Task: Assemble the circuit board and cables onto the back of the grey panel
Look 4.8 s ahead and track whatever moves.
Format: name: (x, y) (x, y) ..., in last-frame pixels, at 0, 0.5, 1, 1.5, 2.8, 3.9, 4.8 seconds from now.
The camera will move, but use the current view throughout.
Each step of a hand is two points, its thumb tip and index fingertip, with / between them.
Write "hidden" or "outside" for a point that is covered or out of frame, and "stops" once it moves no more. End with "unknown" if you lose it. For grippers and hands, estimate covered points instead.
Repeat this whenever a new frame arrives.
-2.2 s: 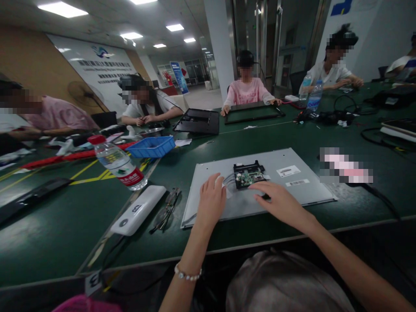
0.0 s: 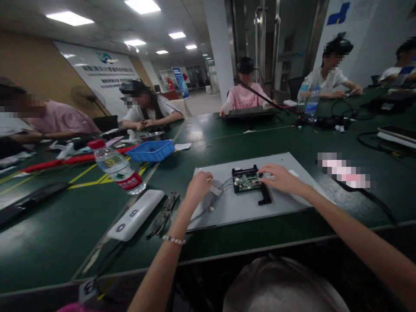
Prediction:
left hand: (210, 179)/(214, 179) (239, 168)/(240, 169) (241, 165)/(244, 165) (250, 170)/(252, 169) (250, 178)/(245, 179) (252, 180)/(255, 180) (258, 185)/(260, 180)
right hand: (262, 180)/(257, 175) (258, 188)/(250, 182) (258, 176)/(252, 168) (258, 169)/(255, 168) (251, 169)/(250, 171) (273, 178)/(269, 176) (264, 176)/(262, 176)

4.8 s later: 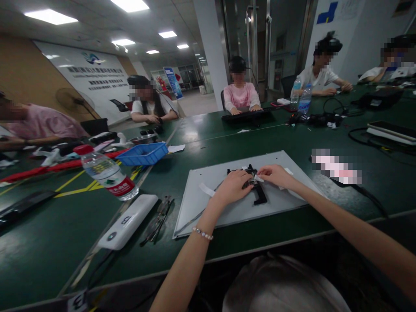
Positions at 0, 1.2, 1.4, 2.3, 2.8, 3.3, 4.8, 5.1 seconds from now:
left hand: (253, 186)/(255, 180) (245, 179)/(245, 174) (243, 178)/(244, 172) (241, 178)/(237, 169) (241, 177)/(237, 167) (248, 188)/(244, 172) (252, 182)/(251, 174) (255, 189)/(257, 179)
right hand: (260, 176)/(258, 176) (266, 176)/(265, 176) (267, 172)/(265, 172) (254, 162)/(250, 163) (264, 168)/(261, 166) (261, 166)/(259, 167) (267, 173)/(262, 169) (268, 177)/(265, 177)

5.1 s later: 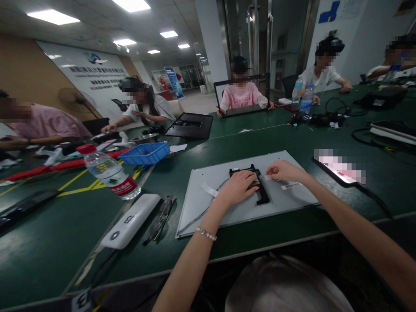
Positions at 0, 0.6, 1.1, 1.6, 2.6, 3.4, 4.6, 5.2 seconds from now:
long white tape strip: (209, 189) (209, 189) (209, 189) (209, 189) (209, 189) (215, 189) (220, 194) (212, 186)
left hand: (258, 188)/(259, 178) (258, 186)/(259, 175) (258, 189)/(261, 178) (258, 189)/(264, 180) (254, 186)/(258, 176) (207, 185)/(208, 183) (223, 196)/(218, 193) (215, 195)/(217, 197)
right hand: (270, 176)/(267, 176) (262, 178)/(261, 179) (261, 180)/(261, 179) (266, 181)/(261, 179) (267, 176)/(264, 176) (267, 176)/(263, 177) (272, 172)/(269, 172) (275, 168)/(274, 170)

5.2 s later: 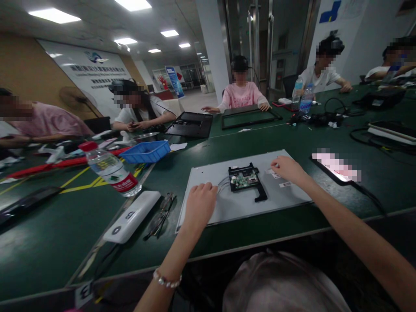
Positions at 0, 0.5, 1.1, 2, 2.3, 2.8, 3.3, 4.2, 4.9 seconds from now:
long white tape strip: (211, 184) (204, 178) stops
left hand: (214, 192)/(215, 194) (213, 188)/(212, 188) (237, 166)/(234, 169) (256, 160)/(253, 161) (244, 173)/(239, 157) (238, 191)/(232, 164) (238, 192)/(232, 164) (238, 192)/(233, 164) (245, 191)/(241, 164)
right hand: (273, 167)/(272, 168) (270, 167)/(269, 167) (270, 166)/(268, 167) (270, 167)/(268, 169) (268, 166)/(265, 165) (259, 164)/(258, 165) (240, 163)/(238, 164) (235, 168)/(234, 170) (269, 168)/(266, 164)

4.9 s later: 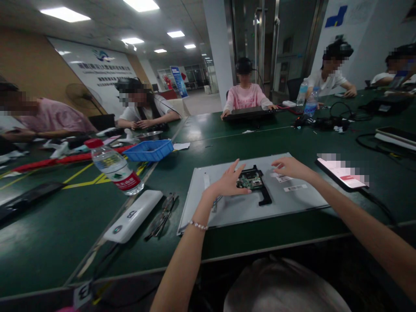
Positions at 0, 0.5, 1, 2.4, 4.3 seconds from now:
short white tape strip: (276, 175) (271, 174) (266, 179) (266, 180) hidden
left hand: (251, 194)/(246, 165) (260, 188)/(267, 175) (260, 187)/(265, 176) (260, 188)/(267, 180) unknown
right hand: (274, 171)/(271, 167) (272, 174)/(270, 172) (267, 179)/(266, 178) (268, 178)/(265, 178) (239, 169)/(237, 170)

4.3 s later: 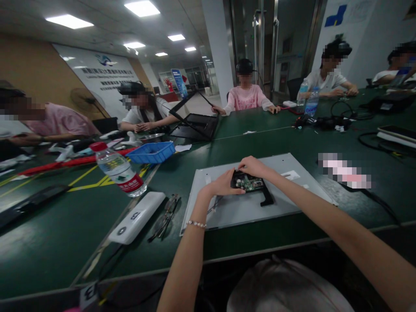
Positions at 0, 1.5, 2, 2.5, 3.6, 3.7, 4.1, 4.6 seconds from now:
short white tape strip: hidden hidden hidden hidden (275, 177) (274, 176) (272, 176) (266, 180)
right hand: (240, 169)/(238, 170) (257, 164)/(255, 165) (241, 169)/(241, 170) (242, 169)/(239, 171) (276, 177)/(272, 172) (276, 178)/(274, 175) (272, 174)/(271, 174) (266, 179)/(262, 176)

